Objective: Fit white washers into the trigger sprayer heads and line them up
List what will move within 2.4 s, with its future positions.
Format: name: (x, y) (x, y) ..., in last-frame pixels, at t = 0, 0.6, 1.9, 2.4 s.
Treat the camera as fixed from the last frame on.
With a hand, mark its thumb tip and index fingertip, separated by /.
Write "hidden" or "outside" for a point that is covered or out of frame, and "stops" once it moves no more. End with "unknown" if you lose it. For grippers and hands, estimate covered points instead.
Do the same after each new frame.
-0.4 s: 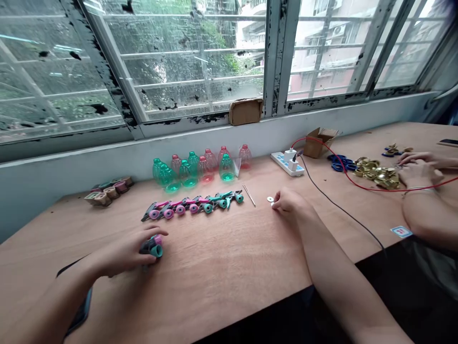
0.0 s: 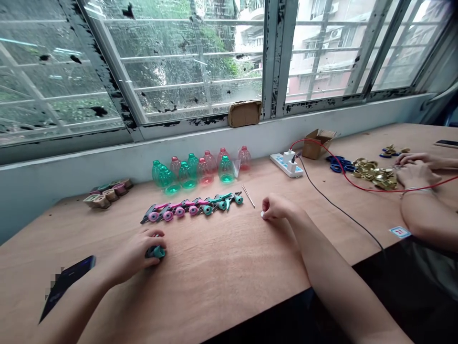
pink and gray trigger sprayer head: (154, 241) (155, 237) (222, 231) (220, 231)
small white washer: (262, 214) hidden (220, 229) hidden
left hand: (161, 260)/(166, 249) (156, 240)/(163, 226) (223, 234)/(227, 224) (222, 234)/(227, 228)
right hand: (266, 219)/(264, 214) (233, 214)/(229, 216) (221, 227)/(220, 227) (223, 231)/(222, 232)

